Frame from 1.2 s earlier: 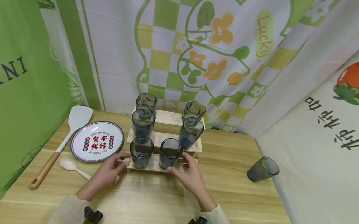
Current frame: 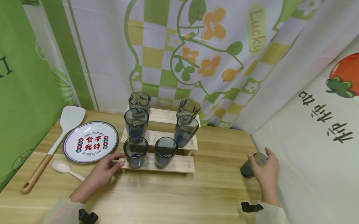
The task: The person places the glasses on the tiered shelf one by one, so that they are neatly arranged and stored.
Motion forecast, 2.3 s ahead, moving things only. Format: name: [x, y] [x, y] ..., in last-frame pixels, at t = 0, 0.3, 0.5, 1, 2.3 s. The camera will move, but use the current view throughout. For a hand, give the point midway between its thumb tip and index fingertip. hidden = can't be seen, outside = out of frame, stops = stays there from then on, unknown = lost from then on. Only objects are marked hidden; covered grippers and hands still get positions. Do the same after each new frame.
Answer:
smoky gray drinking glass: [253, 166] [245, 167] [244, 166] [242, 167] [212, 159]
right hand: [259, 151] [253, 149] [251, 149] [247, 154] [214, 152]

